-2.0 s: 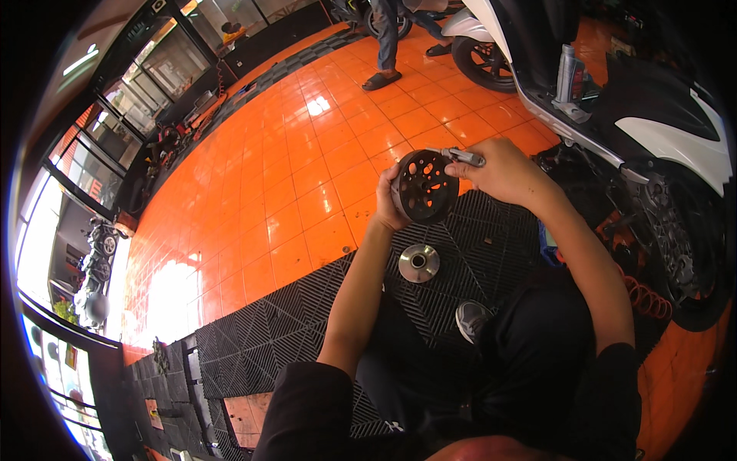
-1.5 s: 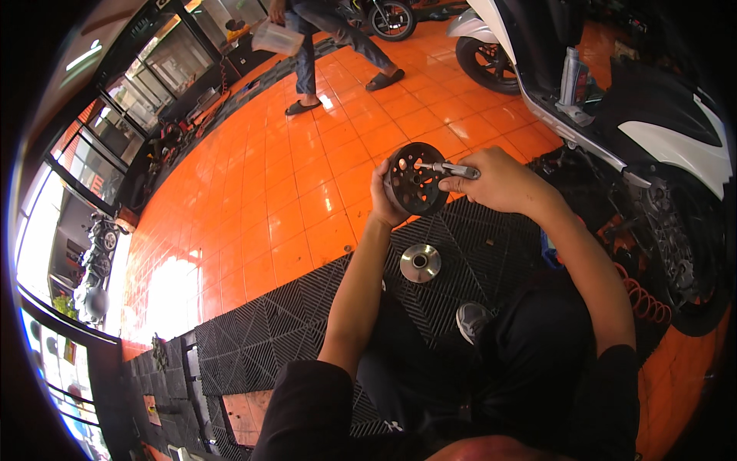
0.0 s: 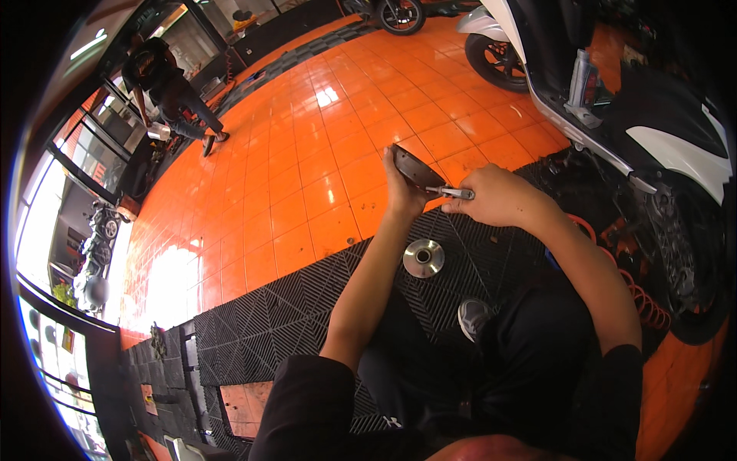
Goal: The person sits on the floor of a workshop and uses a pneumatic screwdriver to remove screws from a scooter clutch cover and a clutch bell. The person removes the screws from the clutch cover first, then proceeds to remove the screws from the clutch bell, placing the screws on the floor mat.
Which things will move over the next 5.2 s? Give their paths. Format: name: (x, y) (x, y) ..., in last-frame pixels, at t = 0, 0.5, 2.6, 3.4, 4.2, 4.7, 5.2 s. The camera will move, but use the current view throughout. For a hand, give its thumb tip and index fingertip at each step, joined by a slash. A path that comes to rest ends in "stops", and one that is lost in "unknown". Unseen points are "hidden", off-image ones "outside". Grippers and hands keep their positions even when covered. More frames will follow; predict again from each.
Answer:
dark perforated metal clutch bell: (419, 171) (414, 168) (404, 160) (436, 164) (448, 171) (448, 182) (396, 175)
silver pneumatic air gun with orange hose: (455, 192) (469, 176) (473, 173) (494, 171) (507, 162) (539, 145) (526, 155)
left hand: (383, 148)/(413, 151) (374, 151)/(411, 155) (417, 149)/(374, 147) (465, 189)/(416, 138) (469, 202)/(441, 148) (424, 167)/(448, 147) (366, 155)/(429, 135)
right hand: (447, 203)/(473, 202) (455, 196)/(480, 200) (458, 179)/(483, 187) (482, 180)/(501, 189) (488, 177)/(509, 192) (518, 153)/(526, 175) (511, 167)/(518, 189)

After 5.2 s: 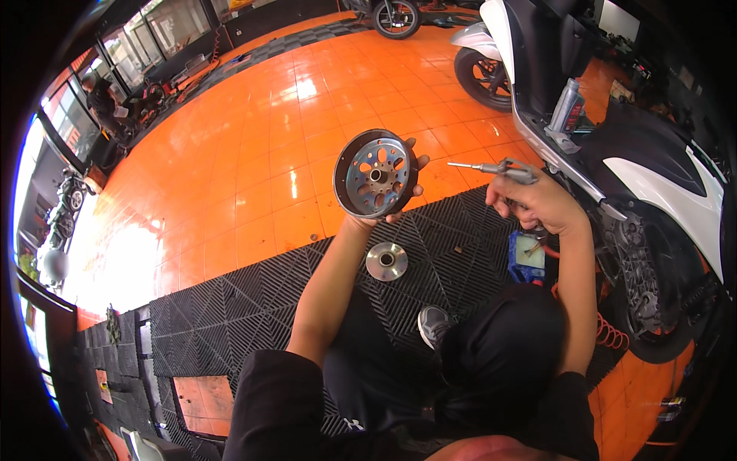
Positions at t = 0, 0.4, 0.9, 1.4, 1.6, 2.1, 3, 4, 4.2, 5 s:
dark perforated metal clutch bell: (375, 174) (379, 172) (375, 167) (380, 164) (380, 164) (380, 162) (390, 157) stops
silver pneumatic air gun with orange hose: (509, 171) (504, 176) (505, 178) (483, 190) (481, 195) (485, 199) (468, 202) (458, 197) (457, 187) (452, 193)
left hand: (348, 150)/(414, 138) (351, 149)/(417, 138) (349, 151)/(408, 134) (351, 147)/(408, 136) (353, 148)/(410, 136) (352, 148)/(408, 135) (345, 150)/(401, 136) (350, 152)/(395, 140) (354, 151)/(397, 142) (357, 159)/(372, 141)
right hand: (494, 181)/(497, 203) (484, 185)/(491, 207) (478, 194)/(486, 214) (467, 201)/(473, 219) (462, 206)/(471, 222) (465, 210)/(473, 224) (448, 218)/(466, 222) (440, 219)/(457, 220) (436, 213)/(453, 215) (434, 209)/(451, 209)

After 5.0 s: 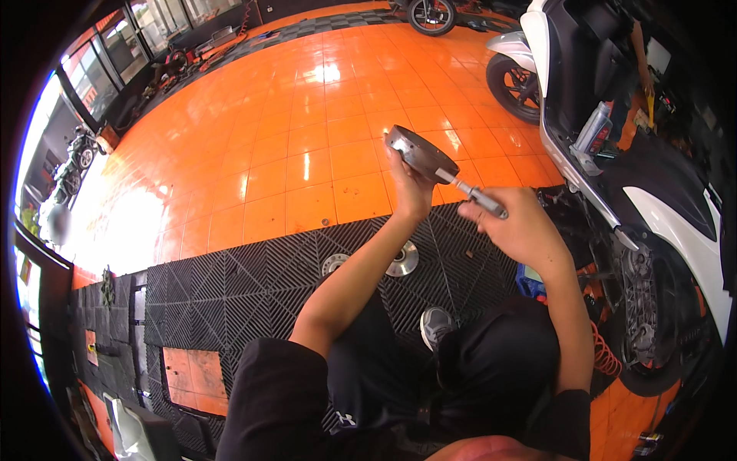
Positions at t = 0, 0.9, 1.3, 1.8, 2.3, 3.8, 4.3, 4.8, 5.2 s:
dark perforated metal clutch bell: (423, 154) (416, 155) (426, 157) (439, 160) (435, 160) (407, 149) (426, 157) (436, 167) (438, 170)
silver pneumatic air gun with orange hose: (481, 198) (498, 160) (504, 183) (526, 176) (534, 174) (518, 184) (494, 195) (494, 186) (485, 203)
left hand: (385, 150)/(402, 133) (424, 157)/(375, 138) (455, 172)/(387, 136) (471, 192)/(412, 138) (434, 170)/(417, 119) (371, 138)/(421, 128) (392, 137)/(419, 120) (405, 145)/(434, 123) (406, 141)/(439, 126)
right hand: (463, 211)/(478, 214) (479, 179)/(495, 186) (483, 195)/(504, 201) (504, 194)/(515, 209) (512, 185)/(516, 203) (496, 195)/(508, 213) (479, 206)/(496, 216) (477, 201)/(496, 211) (473, 211)/(492, 220)

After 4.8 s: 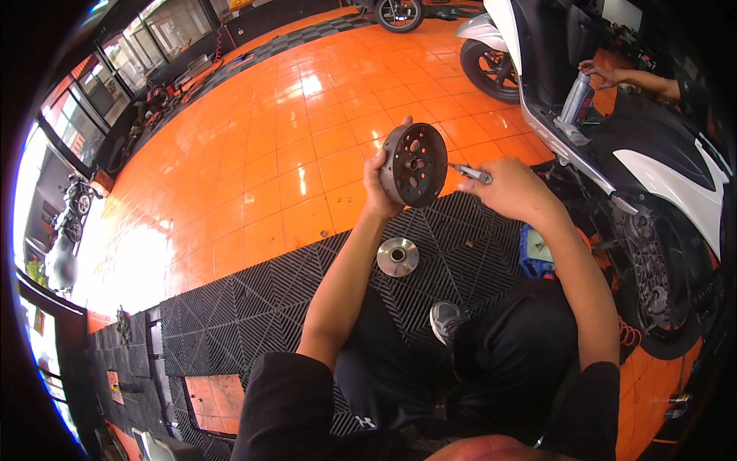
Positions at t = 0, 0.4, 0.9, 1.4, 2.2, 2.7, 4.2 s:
dark perforated metal clutch bell: (415, 165) (416, 167) (417, 167) (423, 171) (422, 171) (421, 169) (435, 192)
silver pneumatic air gun with orange hose: (474, 174) (468, 192) (463, 193) (462, 183) (475, 179) (473, 180) (471, 175)
left hand: (379, 148)/(407, 122) (379, 145)/(412, 123) (372, 146)/(413, 133) (385, 147)/(423, 136) (381, 148)/(423, 142) (378, 148)/(420, 141) (390, 153)/(445, 157)
right hand: (460, 191)/(481, 198) (457, 202)/(479, 208) (448, 210)/(464, 218) (447, 193)/(468, 200) (455, 203)/(476, 210) (458, 202)/(478, 207) (449, 195)/(467, 203)

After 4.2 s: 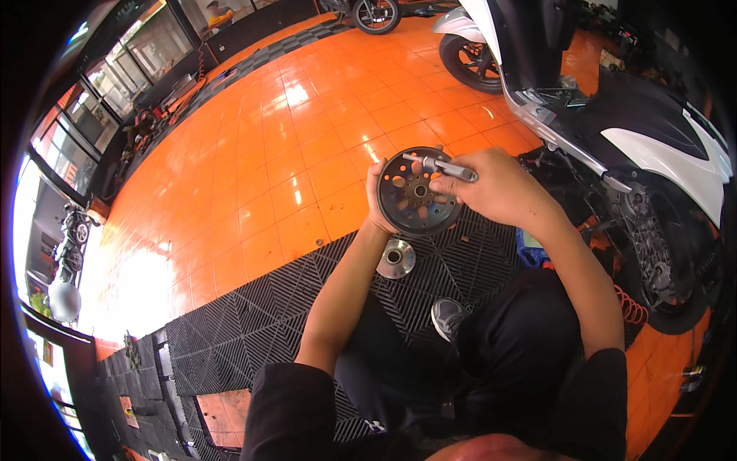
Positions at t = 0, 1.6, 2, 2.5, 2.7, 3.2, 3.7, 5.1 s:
dark perforated metal clutch bell: (420, 191) (406, 176) (403, 170) (406, 174) (406, 179) (412, 185) (405, 187) (399, 175)
silver pneumatic air gun with orange hose: (453, 171) (467, 186) (470, 167) (462, 173) (457, 172) (452, 167) (442, 192) (459, 202)
left hand: (372, 157)/(428, 155) (375, 154)/(408, 134) (365, 147)/(404, 139) (365, 149)/(411, 144) (366, 151)/(412, 148) (364, 152)/(416, 151) (357, 156)/(418, 146) (362, 154)/(399, 131)
right hand: (432, 194)/(452, 199) (457, 210)/(481, 209) (456, 184)/(477, 186) (448, 182)/(474, 190) (442, 180)/(466, 187) (431, 188)/(454, 193) (427, 216)/(448, 216) (450, 221)/(472, 224)

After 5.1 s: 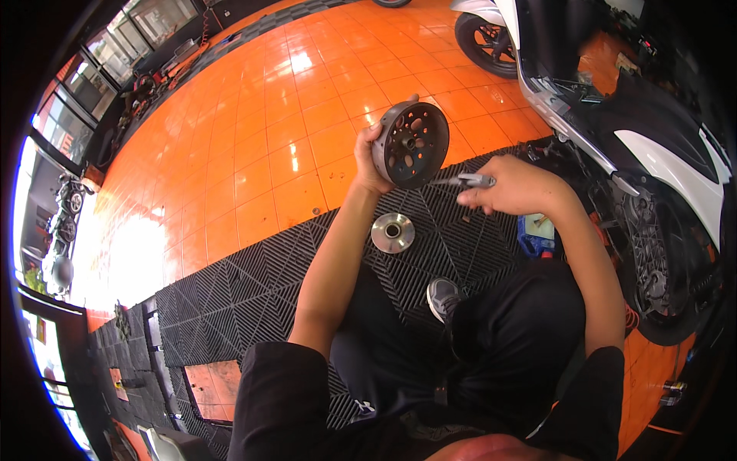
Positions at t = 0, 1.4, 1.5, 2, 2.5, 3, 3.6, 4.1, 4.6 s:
dark perforated metal clutch bell: (411, 145) (417, 149) (420, 148) (423, 150) (425, 152) (435, 156) (436, 159) (425, 150) (428, 145)
silver pneumatic air gun with orange hose: (472, 181) (459, 158) (460, 176) (476, 178) (467, 176) (468, 157) (509, 144) (492, 157) (476, 167)
left hand: (375, 119)/(415, 100) (367, 119)/(409, 121) (369, 119)/(415, 117) (385, 121)/(430, 118) (387, 119)/(431, 123) (387, 126)/(440, 127) (423, 126)/(439, 126) (388, 123)/(409, 134) (381, 126)/(426, 132)
right hand: (461, 199)/(484, 205) (441, 187)/(461, 189) (447, 191)/(468, 191) (469, 190)/(492, 190) (453, 197)/(469, 202) (455, 170)/(466, 169) (483, 169)/(496, 177) (478, 176)/(500, 175) (464, 182)/(482, 184)

